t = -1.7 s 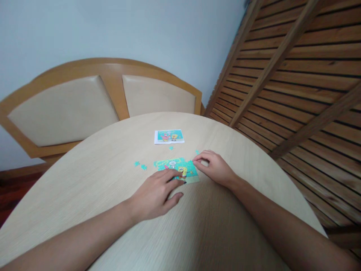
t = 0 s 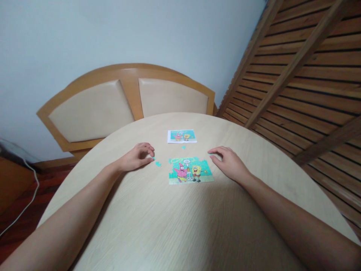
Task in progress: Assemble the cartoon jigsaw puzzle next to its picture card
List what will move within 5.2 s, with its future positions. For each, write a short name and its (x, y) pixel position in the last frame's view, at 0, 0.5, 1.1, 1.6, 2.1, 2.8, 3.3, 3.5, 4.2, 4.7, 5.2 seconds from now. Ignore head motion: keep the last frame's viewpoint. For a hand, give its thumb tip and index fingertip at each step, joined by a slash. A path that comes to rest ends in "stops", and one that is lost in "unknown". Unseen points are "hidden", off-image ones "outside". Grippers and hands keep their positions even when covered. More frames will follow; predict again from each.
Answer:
cartoon jigsaw puzzle: (190, 170) (190, 170) (197, 170) (198, 170) (197, 174) stops
small turquoise puzzle piece: (153, 158) (156, 155) (161, 155) (162, 155) (181, 165) (181, 167) (180, 166) (180, 165) hidden hidden hidden
small turquoise puzzle piece: (159, 164) (159, 164) (159, 164) (159, 164) hidden hidden hidden hidden (158, 163) (165, 170) (175, 177)
left hand: (154, 159)/(153, 159) (156, 156)/(157, 155) (161, 156)/(163, 156) (163, 156)/(160, 156) (180, 167)/(180, 169) (182, 173)/(183, 171) (177, 168)/(179, 166) (180, 169)/(179, 159) (158, 165)/(158, 163) (165, 169)/(165, 168) (174, 174)/(175, 174)
right hand: (211, 155)/(208, 154) (209, 155)/(206, 154) (202, 167)/(200, 171) (203, 165)/(201, 169) (199, 171)/(200, 173) (190, 179)/(190, 172) (190, 183)/(189, 172) (190, 184)/(188, 171) (191, 181)/(188, 170) stops

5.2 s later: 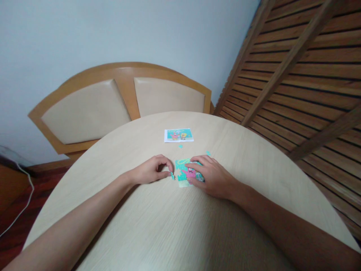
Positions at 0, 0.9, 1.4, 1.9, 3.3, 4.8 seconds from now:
small turquoise puzzle piece: (173, 176) (179, 173) (179, 174) (180, 174) hidden hidden
left hand: (172, 173)/(172, 173) (178, 169)/(180, 172) (179, 170)/(181, 172) (180, 171)/(182, 173) (178, 170)/(178, 161) (178, 181)/(185, 171)
right hand: (189, 179)/(186, 167) (189, 179)/(185, 168) (189, 179)/(185, 168) (188, 179)/(184, 168) (188, 180)/(183, 170) (206, 156)/(202, 157)

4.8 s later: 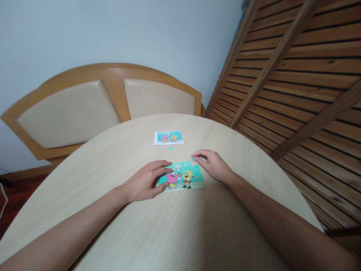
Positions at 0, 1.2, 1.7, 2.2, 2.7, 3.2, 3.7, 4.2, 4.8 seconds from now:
small turquoise puzzle piece: (170, 149) (170, 149) (170, 149) (170, 149) (191, 150) (196, 153) (200, 157) (190, 157) (191, 160)
left hand: (167, 184)/(174, 173) (167, 184)/(174, 173) (168, 184)/(176, 172) (168, 183)/(174, 175) (169, 182)/(173, 173) (170, 181)/(171, 165) (170, 182)/(171, 167) stops
right hand: (195, 158)/(192, 159) (192, 159)/(189, 160) (193, 160)/(194, 166) (181, 153)/(181, 155) (192, 151)/(191, 151) (198, 155)/(194, 153) (200, 159)/(199, 157) (191, 157)/(189, 157) (190, 159)/(190, 160)

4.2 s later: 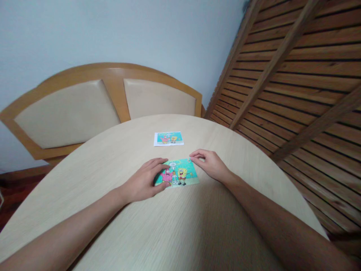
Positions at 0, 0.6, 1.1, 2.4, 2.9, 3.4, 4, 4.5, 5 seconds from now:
right hand: (191, 158)/(189, 158) (190, 160)/(190, 161) (190, 160)/(190, 161) (186, 172)/(185, 161) (184, 183)/(180, 166) (183, 189)/(176, 167) (182, 190)/(176, 168) (184, 189)/(177, 167) (187, 187)/(180, 168)

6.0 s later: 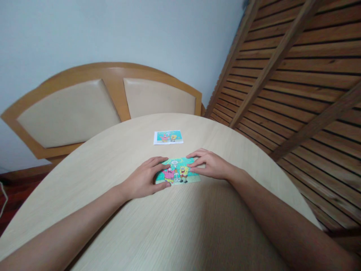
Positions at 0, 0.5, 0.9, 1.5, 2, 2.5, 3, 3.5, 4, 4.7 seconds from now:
cartoon jigsaw puzzle: (178, 171) (178, 171) (175, 171) (194, 152) (206, 140) (202, 133) (201, 132) (201, 132) (202, 132) (176, 159)
left hand: (170, 184)/(171, 168) (168, 182)/(172, 167) (168, 181)/(173, 166) (168, 179)/(172, 164) (169, 178)/(172, 164) (170, 178)/(172, 163) (160, 165)/(161, 151) (160, 166)/(163, 155) (160, 166)/(163, 155) (162, 170)/(165, 153)
right hand: (191, 171)/(187, 168) (186, 177)/(184, 171) (177, 184)/(172, 181) (192, 158)/(192, 162) (195, 154)/(199, 143) (190, 142)/(196, 135) (172, 168)/(172, 149) (169, 168)/(167, 154) (188, 147)/(191, 134) (174, 185)/(177, 178)

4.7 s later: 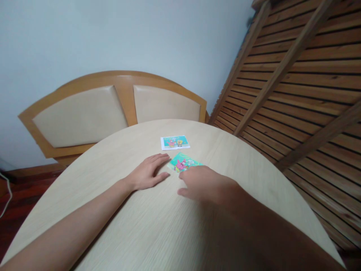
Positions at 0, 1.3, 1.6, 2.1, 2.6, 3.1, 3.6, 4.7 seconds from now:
cartoon jigsaw puzzle: (184, 165) (177, 183) (177, 183) (178, 185) (178, 181) (177, 178) (178, 166) (175, 178)
left hand: (168, 175)/(171, 158) (170, 193)/(176, 170) (169, 193)/(175, 170) (169, 194)/(176, 170) (169, 188)/(173, 166) (165, 171)/(167, 165) (169, 167)/(166, 153) (167, 166)/(165, 164)
right hand: (180, 191)/(183, 183) (179, 171)/(185, 169) (180, 167)/(186, 170) (180, 169)/(187, 175) (180, 169)/(180, 166) (176, 162)/(176, 160) (178, 149)/(178, 147) (184, 168)/(180, 167)

